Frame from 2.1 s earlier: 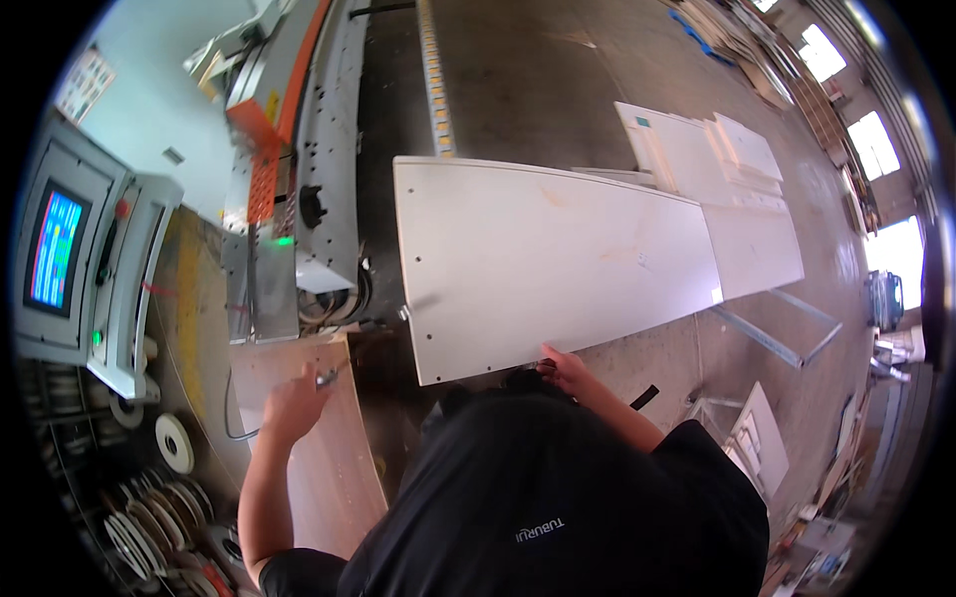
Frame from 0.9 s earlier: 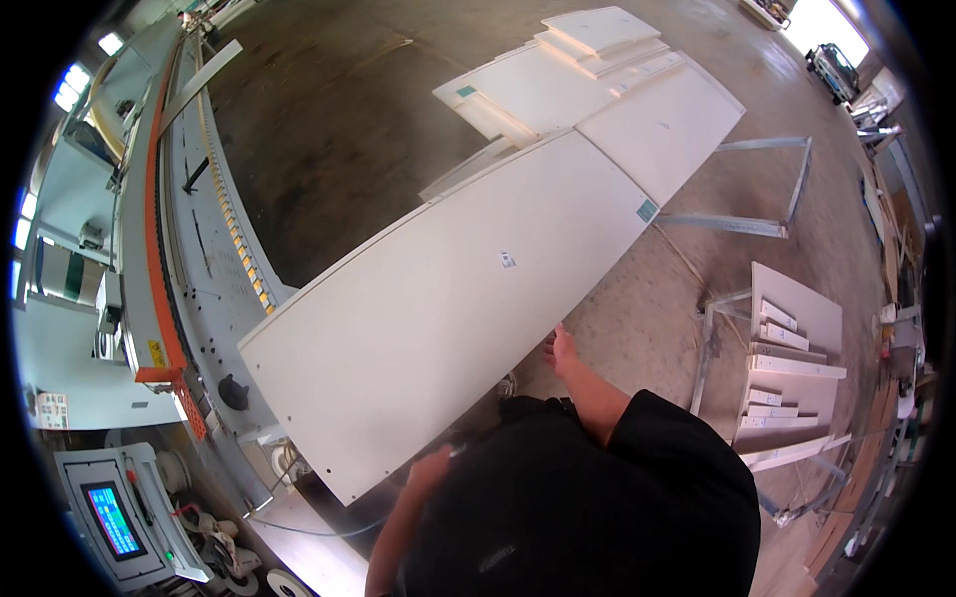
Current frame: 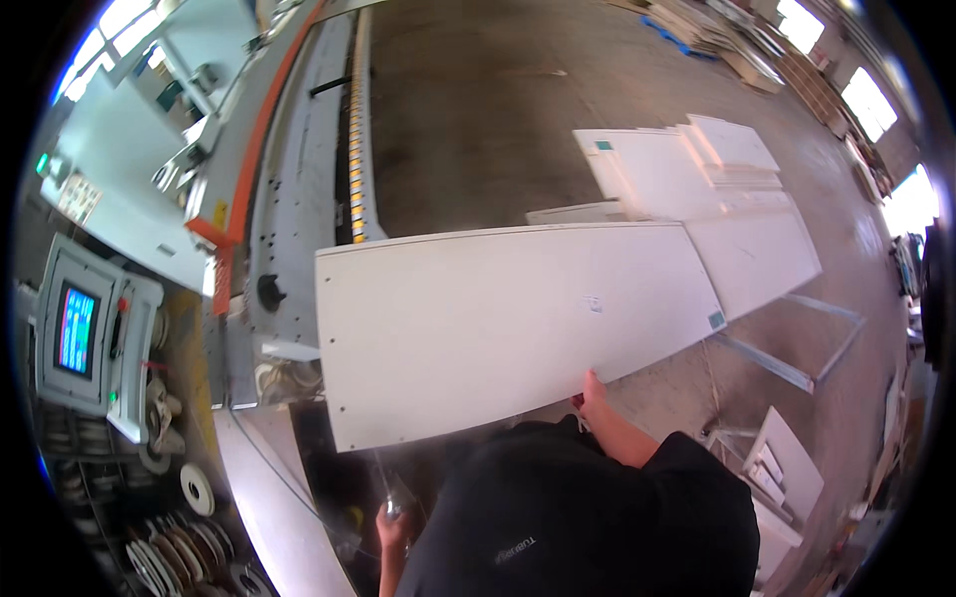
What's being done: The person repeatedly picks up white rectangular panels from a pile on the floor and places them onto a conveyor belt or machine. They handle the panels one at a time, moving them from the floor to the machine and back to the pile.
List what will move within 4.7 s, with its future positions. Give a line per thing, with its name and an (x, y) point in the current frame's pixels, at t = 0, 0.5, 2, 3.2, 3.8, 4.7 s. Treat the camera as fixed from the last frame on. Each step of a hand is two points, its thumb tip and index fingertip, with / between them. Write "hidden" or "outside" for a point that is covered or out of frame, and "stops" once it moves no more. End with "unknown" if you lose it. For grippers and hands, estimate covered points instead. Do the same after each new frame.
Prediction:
long white panel with green sticker: (523, 321) (513, 310) (520, 316) (475, 313) (393, 309) (397, 236)
metal air blow gun with hose: (391, 500) (315, 473) hidden hidden hidden hidden
left hand: (407, 509)/(402, 503) (314, 514)/(300, 512) (382, 401)/(363, 380) (329, 401)/(315, 381) (272, 390)/(256, 377) (262, 320)/(255, 314)
right hand: (591, 368)/(580, 377) (585, 368)/(575, 376) (644, 368)/(636, 374) (638, 357)/(620, 356) (546, 344)/(536, 359) (522, 281)/(515, 288)

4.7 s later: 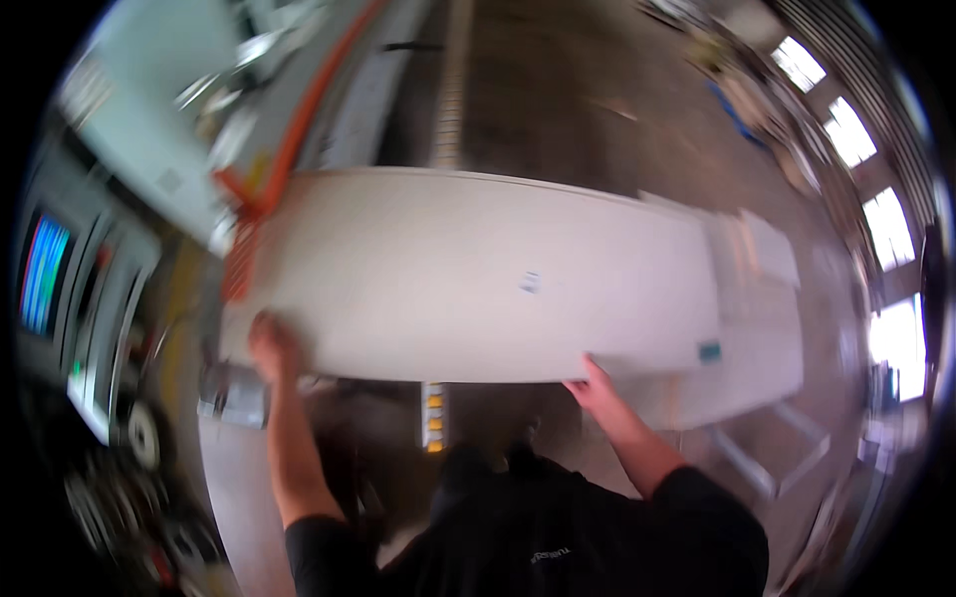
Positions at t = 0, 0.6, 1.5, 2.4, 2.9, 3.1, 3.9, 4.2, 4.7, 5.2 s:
long white panel with green sticker: (478, 276) (640, 110) stops
long narrow white strip: hidden (729, 307) (729, 307) (718, 325) (694, 347) (675, 354) (674, 367) (752, 385) (728, 528) (690, 583)
short narrow white strip: hidden hidden (769, 313) (769, 313) (762, 325) (742, 332) (741, 360) (778, 427) outside outside
left hand: (281, 326)/(274, 315) (477, 378)/(475, 366) (617, 382)/(613, 379) (685, 334)/(693, 324) (647, 359)/(659, 344) (609, 364)/(619, 343) (576, 376)/(584, 354) (645, 394)/(659, 375) (670, 493)/(681, 482) (670, 561)/(677, 548)
right hand: (588, 356)/(575, 358) (584, 470)/(582, 475) (608, 497)/(598, 502) (590, 506)/(578, 507) (602, 489)/(589, 493) (620, 458)/(612, 467) (714, 357)/(710, 371) (759, 422)/(756, 433) (599, 596)/outside (540, 580)/(521, 591)

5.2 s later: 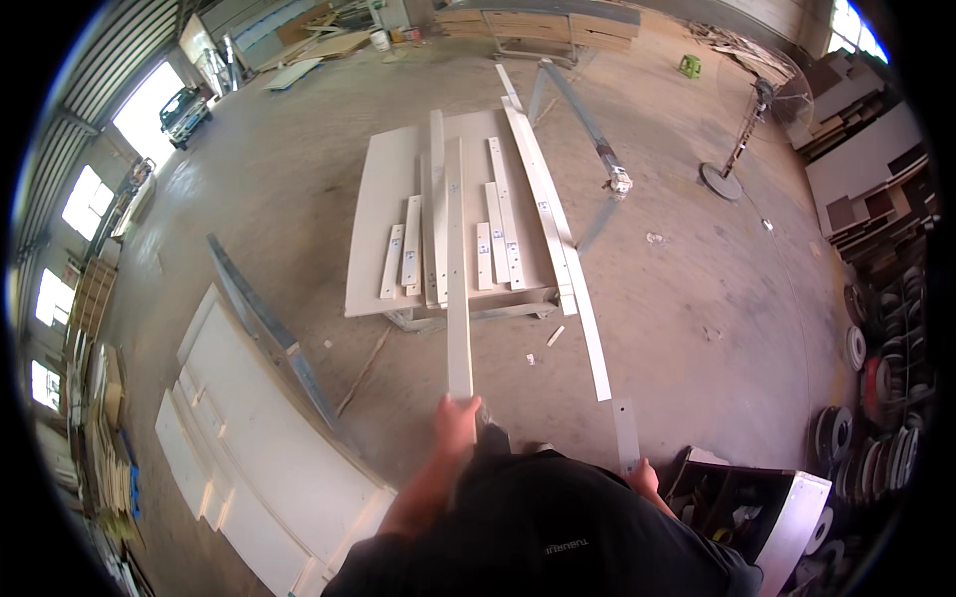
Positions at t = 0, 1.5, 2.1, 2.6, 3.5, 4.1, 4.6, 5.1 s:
long narrow white strip: (457, 269) (436, 218) stops
short narrow white strip: (629, 448) (412, 259) (401, 254) stops
wide white panel with drilled holes: (261, 433) (261, 433) (261, 433) (261, 433) (261, 433) (261, 433) (301, 472) (307, 470)
left hand: (478, 400)/(457, 398) (431, 292)/(421, 290) (402, 278)/(401, 263) (462, 391)/(461, 393) (531, 542)/(535, 542) (514, 586)/(516, 582) (543, 565)/(543, 565) (464, 568)/(465, 564)
right hand: (619, 476)/(641, 463) (438, 320)/(444, 310) (584, 465)/(592, 467) (562, 388)/(567, 391) (522, 419)/(520, 415) (425, 478)/(433, 470) (374, 489)/(381, 462) (395, 482)/(396, 453)

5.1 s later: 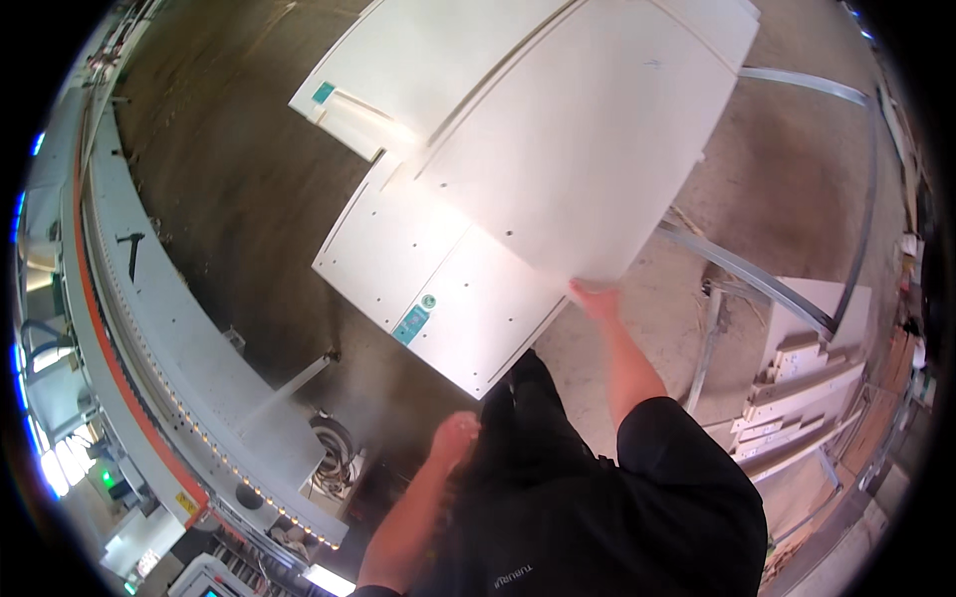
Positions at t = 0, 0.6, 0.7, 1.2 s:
wide white panel with drilled holes: (583, 142) (541, 189) (523, 206) (442, 317)
left hand: (472, 424)/(475, 417) (435, 334)/(446, 329) (411, 361)/(426, 351) (348, 490)/(355, 475)
right hand: (571, 288)/(607, 286) (559, 334)/(553, 340) (596, 299)/(583, 307) (629, 262)/(611, 256)

